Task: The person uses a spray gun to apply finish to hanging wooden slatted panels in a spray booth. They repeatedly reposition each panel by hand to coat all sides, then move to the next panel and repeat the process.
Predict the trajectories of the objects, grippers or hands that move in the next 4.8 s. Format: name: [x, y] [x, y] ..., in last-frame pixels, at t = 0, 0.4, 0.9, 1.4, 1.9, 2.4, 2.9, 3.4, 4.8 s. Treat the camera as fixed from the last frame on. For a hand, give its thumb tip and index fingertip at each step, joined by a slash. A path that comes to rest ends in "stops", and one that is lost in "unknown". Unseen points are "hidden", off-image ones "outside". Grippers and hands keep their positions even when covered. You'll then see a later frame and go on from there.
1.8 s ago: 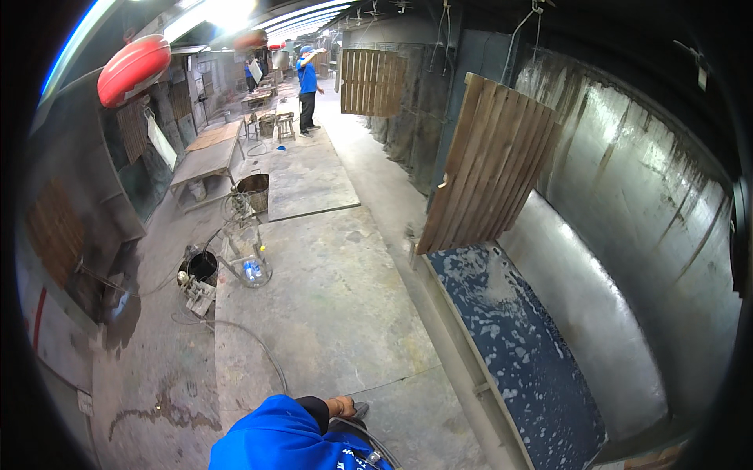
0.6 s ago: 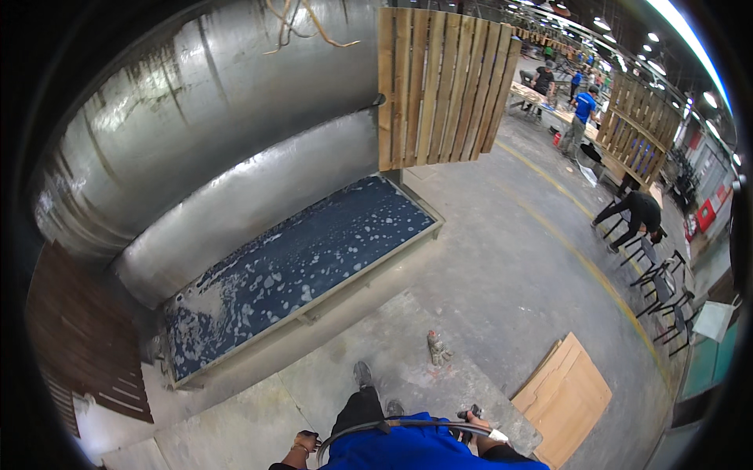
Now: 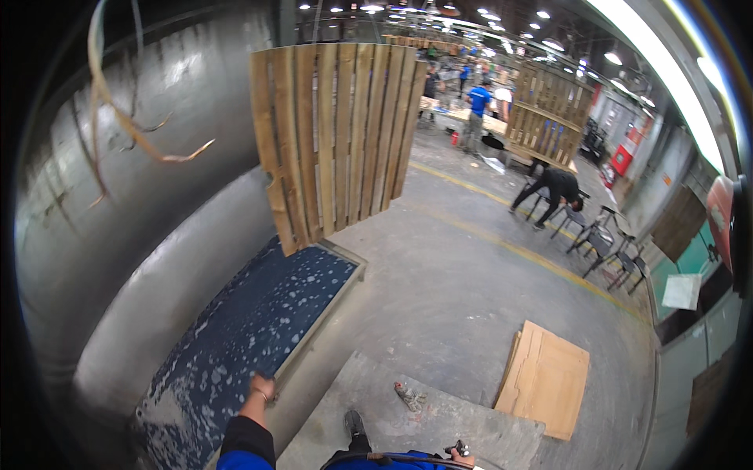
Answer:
wooden slatted panel: [338, 139] [338, 139] [327, 141] [342, 196] [453, 351] [546, 380] [565, 329] [562, 348] [431, 326]
metal spray gun with hose: [459, 450] [459, 443] [465, 466] [488, 469] [545, 456] outside [563, 462] [577, 468] outside
left hand: [271, 378]/[260, 372] [271, 234]/[257, 223] [297, 227]/[289, 217] [341, 290]/[331, 275] [402, 429]/[388, 415] [669, 413]/[657, 396] unknown
right hand: [451, 445]/[451, 452] [449, 443]/[450, 452] [457, 463]/outside [483, 467]/outside [544, 458]/[535, 462] outside [574, 459]/[556, 467] [590, 467]/outside outside

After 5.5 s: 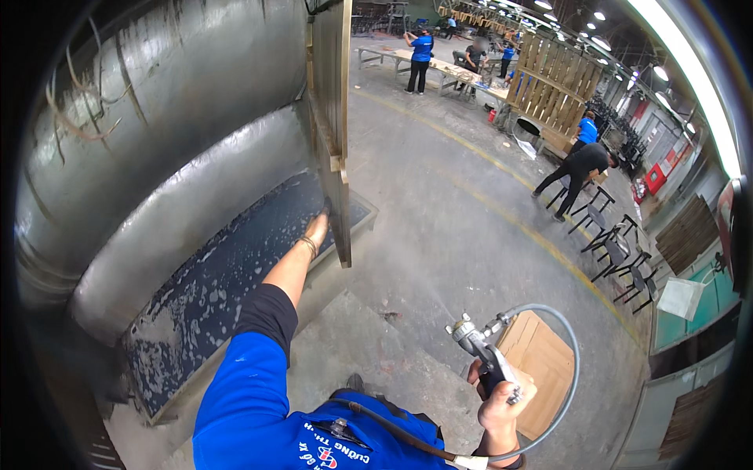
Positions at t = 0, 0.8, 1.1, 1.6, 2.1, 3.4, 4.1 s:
wooden slatted panel: [329, 123] [335, 100] [338, 103] [318, 107] [303, 105] [309, 113] [288, 119]
metal spray gun with hose: [484, 347] [521, 209] [511, 262] [462, 258] [403, 190] [344, 59] [412, 159]
left hand: [327, 202]/[327, 215] [359, 182]/[363, 191] [383, 170]/[383, 180] [371, 223]/[368, 224] [243, 189]/[230, 192] [247, 180]/[229, 173] [226, 198]/[220, 202]
right hand: [498, 382]/[483, 351] [552, 235]/[520, 227] [515, 265]/[504, 280] [475, 255]/[462, 274] [402, 197]/[404, 194] [340, 38]/[356, 63] [433, 156]/[425, 178]

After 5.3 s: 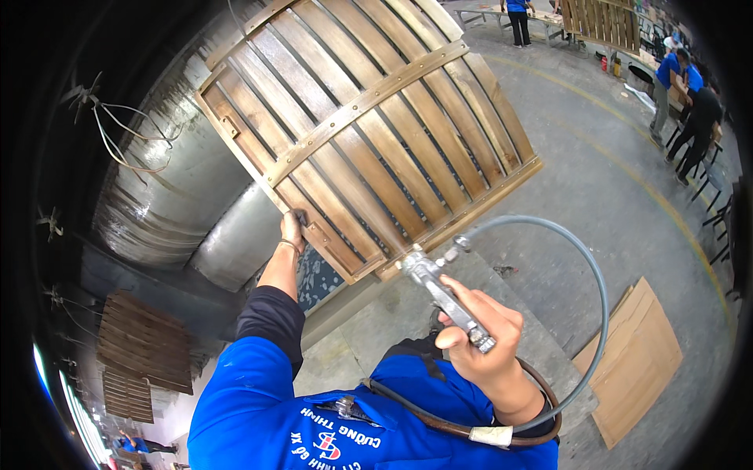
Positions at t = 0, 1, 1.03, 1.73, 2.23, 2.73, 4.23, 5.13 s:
wooden slatted panel: [365, 117] [364, 119] [363, 113] [362, 115] [357, 114] [355, 111] [356, 111] [360, 98]
metal spray gun with hose: [441, 288] [583, 198] [580, 200] [516, 227] [479, 227] [429, 246] [519, 210] [574, 127]
left hand: [298, 214]/[299, 218] [291, 219]/[293, 224] [292, 218]/[294, 223] [312, 210]/[308, 207] [319, 207]/[318, 206] [321, 205]/[316, 202] [281, 201]/[286, 199] [278, 195]/[287, 197]
right hand: [413, 346]/[445, 279] [585, 200]/[574, 216] [583, 207]/[573, 227] [520, 225]/[517, 256] [479, 237]/[487, 244] [424, 267]/[447, 253] [525, 208]/[519, 235] [591, 150]/[577, 131]

